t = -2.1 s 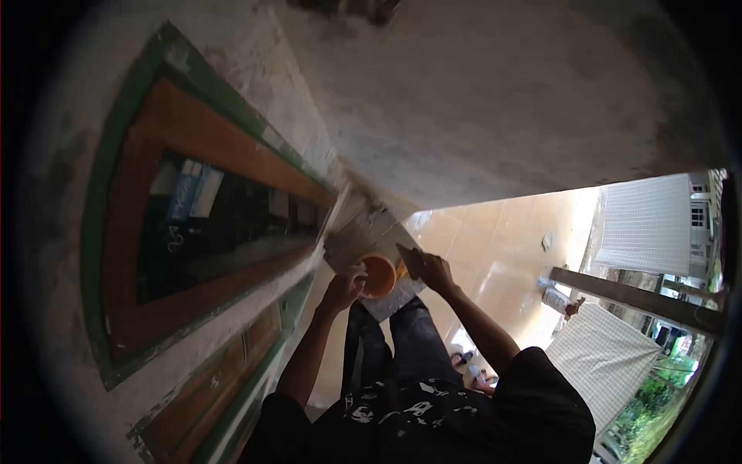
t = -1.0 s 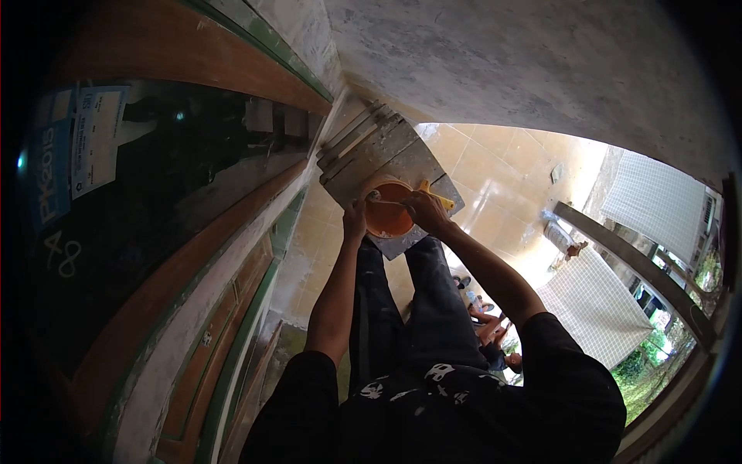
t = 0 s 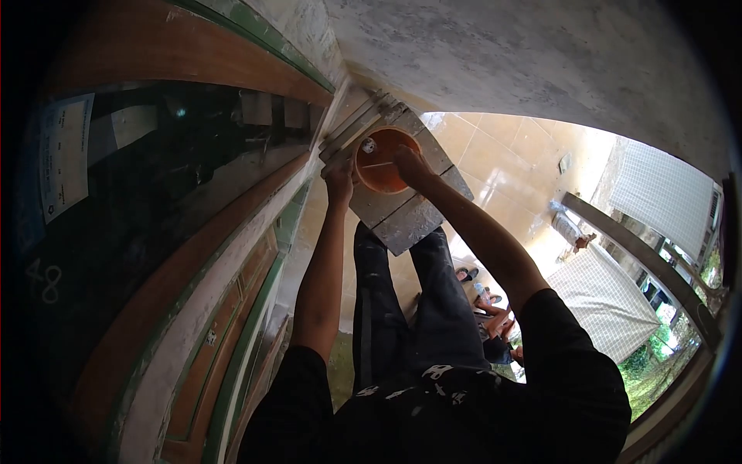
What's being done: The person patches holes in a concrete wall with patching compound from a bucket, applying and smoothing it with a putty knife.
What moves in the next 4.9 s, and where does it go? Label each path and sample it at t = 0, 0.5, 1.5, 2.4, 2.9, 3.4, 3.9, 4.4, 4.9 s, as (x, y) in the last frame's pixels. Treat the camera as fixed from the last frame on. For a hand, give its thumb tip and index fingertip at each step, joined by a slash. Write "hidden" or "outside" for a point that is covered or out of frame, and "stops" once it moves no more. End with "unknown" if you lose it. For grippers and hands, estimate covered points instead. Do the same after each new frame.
red plastic putty knife: (381, 165) (384, 164) (384, 162) (399, 161) (481, 160) (616, 273) (661, 346) hidden hidden
left hand: (348, 159)/(353, 165) (352, 161)/(356, 163) (355, 163)/(357, 165) (326, 171)/(334, 168) (383, 212)/(390, 192) (566, 295)/(552, 257) (675, 343)/(682, 326) unknown
right hand: (397, 161)/(392, 161) (396, 159)/(395, 163) (375, 162)/(388, 159) (413, 160)/(414, 158) (497, 200)/(483, 186) (592, 359)/(590, 310) (629, 384)/(628, 354) unknown

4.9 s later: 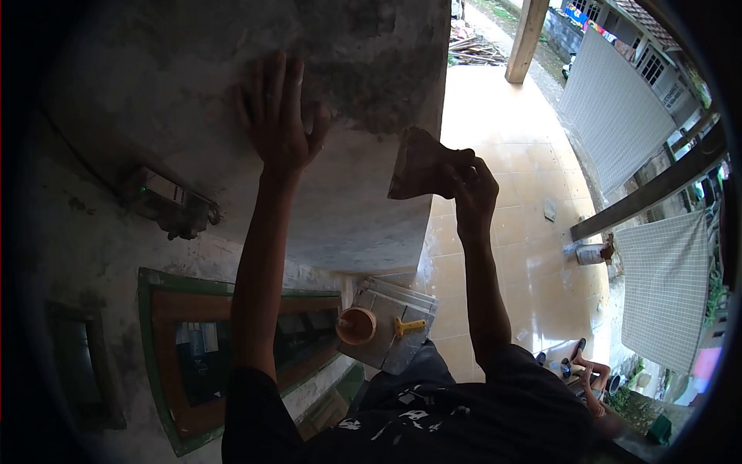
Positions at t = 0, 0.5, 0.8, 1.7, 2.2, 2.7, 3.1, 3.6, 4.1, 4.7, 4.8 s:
red plastic putty knife: (424, 166) (433, 170) (434, 152) (460, 153) (413, 140) (465, 76) (392, 58) (418, 194) (420, 192) (415, 147) (415, 145)
left hand: (325, 104)/(294, 59) (321, 103)/(296, 60) (321, 102)/(298, 60) (290, 98)/(284, 54) (292, 102)/(285, 55) (291, 109)/(279, 57) (290, 108)/(279, 58) unknown
right hand: (447, 169)/(451, 160) (455, 173)/(462, 168) (461, 156)/(468, 148) (485, 163)/(469, 145) (437, 135)/(436, 122) (485, 72)/(485, 57) (400, 100)/(361, 68) (414, 211)/(399, 188) (419, 213)/(399, 194) (412, 189)/(398, 166) (409, 184)/(394, 159)

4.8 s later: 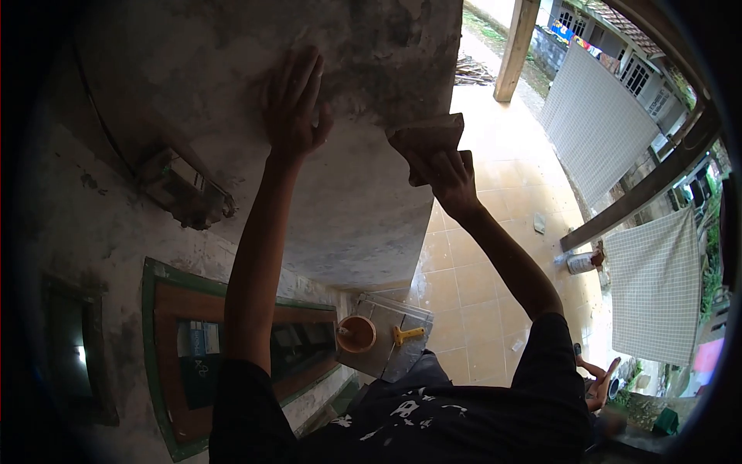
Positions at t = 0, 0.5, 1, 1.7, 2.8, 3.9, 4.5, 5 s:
red plastic putty knife: (425, 142) (420, 174) (414, 133) (364, 269) (359, 334) hidden hidden hidden
left hand: (325, 100)/(322, 56) (325, 100)/(320, 57) (328, 106)/(324, 57) (332, 320)/(325, 308) (345, 347)/(338, 343) (345, 346)/(342, 346) (347, 337)/(343, 345) (342, 336)/(340, 342)
right hand: (419, 176)/(408, 152) (427, 197)/(407, 177) (417, 164)/(400, 137) (392, 255)/(382, 255) (357, 333)/(364, 335) (401, 314)/(404, 312) (403, 315)/(408, 316) (400, 315)/(408, 319)

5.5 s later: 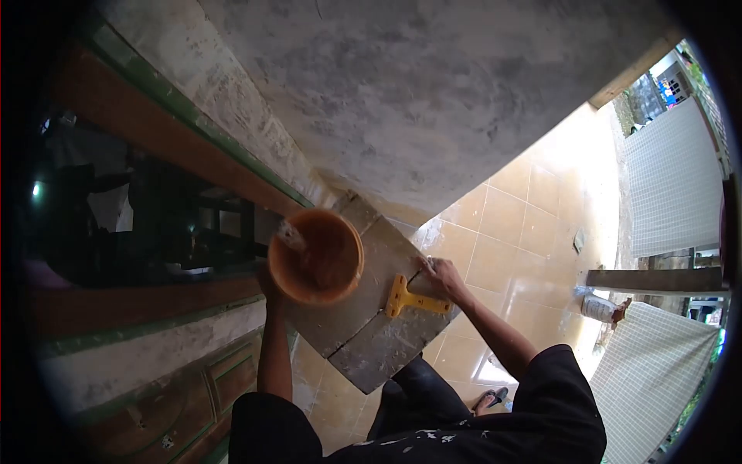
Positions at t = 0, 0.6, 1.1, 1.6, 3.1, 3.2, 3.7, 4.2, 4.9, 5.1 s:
red plastic putty knife: hidden hidden hidden hidden (361, 332) (361, 332) (360, 333) (358, 325) (354, 300) (343, 272)
orange plastic bucket: (315, 258) (315, 258) (315, 258) (315, 258) (340, 294) (344, 297) (341, 290) (341, 289) (334, 299) (334, 298)
left hand: (285, 262)/(280, 260) (302, 305)/(288, 290) (360, 369)/(332, 357) (358, 374)/(334, 361) (363, 332)/(303, 317) (367, 339)/(309, 318) (358, 324)/(305, 323) (358, 328)/(303, 323) (357, 334)/(297, 324) (353, 334)/(293, 319)
right hand: (420, 258)/(430, 274) (426, 273)/(429, 264) (448, 286)/(446, 277) (454, 296)/(460, 292) (395, 312)/(374, 284) (404, 303)/(381, 283) (375, 331)/(359, 333) (363, 322)/(362, 322) (381, 293)/(377, 287) (375, 271)/(370, 266)

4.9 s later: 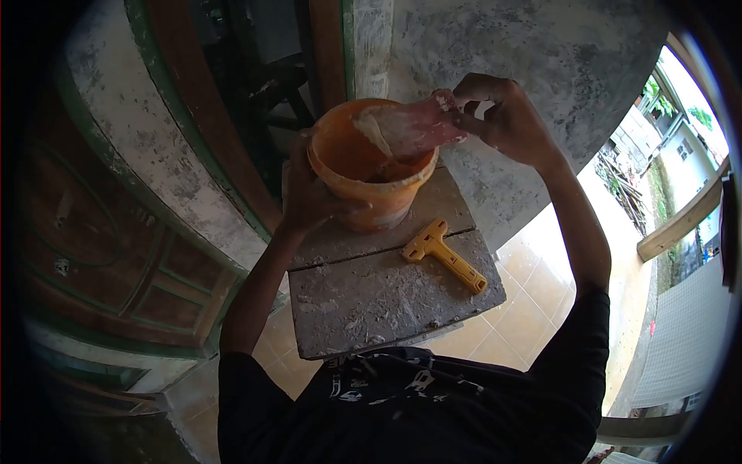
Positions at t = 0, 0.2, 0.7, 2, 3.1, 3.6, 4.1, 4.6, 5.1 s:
red plastic putty knife: (412, 125) (416, 102) (452, 86) (530, 257) (587, 285) (571, 226) (588, 196) (595, 189) (551, 151)
left hand: (372, 206)/(324, 131) (368, 202)/(323, 128) (363, 122)/(352, 90) (478, 362)/(483, 357) (593, 314)/(584, 297) (584, 245)/(573, 235) (590, 217)/(583, 204) (598, 204)/(594, 195) (560, 164)/(554, 156)
right hand: (452, 111)/(450, 109) (450, 108)/(446, 109) (480, 107)/(467, 101) (544, 276)/(537, 276) (592, 302)/(588, 303) (588, 239)/(580, 237) (596, 212)/(589, 204) (603, 204)/(597, 193) (602, 181)/(600, 171)

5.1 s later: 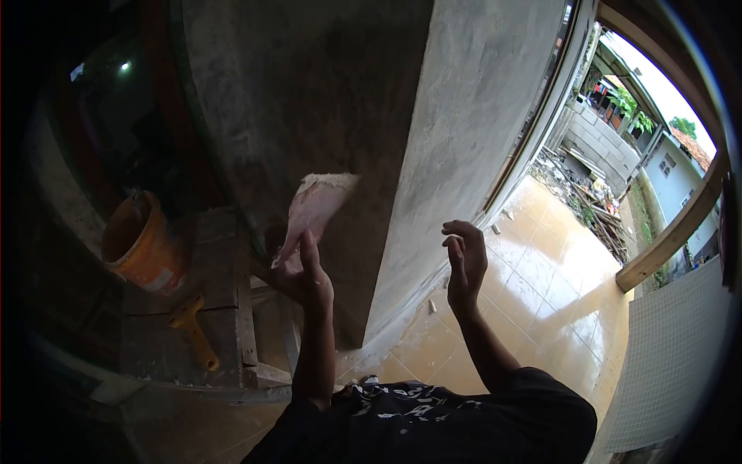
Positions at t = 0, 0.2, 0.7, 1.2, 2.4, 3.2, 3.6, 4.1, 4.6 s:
red plastic putty knife: (313, 211) (318, 121) (368, 144) (358, 54) (363, 195) (359, 150) (317, 161) (330, 17) outside
left hand: (304, 233)/(299, 222) (296, 154)/(296, 127) (357, 188)/(363, 156) (317, 102)/(331, 62) (330, 209)/(347, 189) (352, 180)/(352, 159) (287, 183)/(299, 159) (287, 34)/(308, 4) (294, 12)/outside
right hand: (447, 241)/(452, 223) (443, 202)/(459, 184) (418, 195)/(440, 166) stops

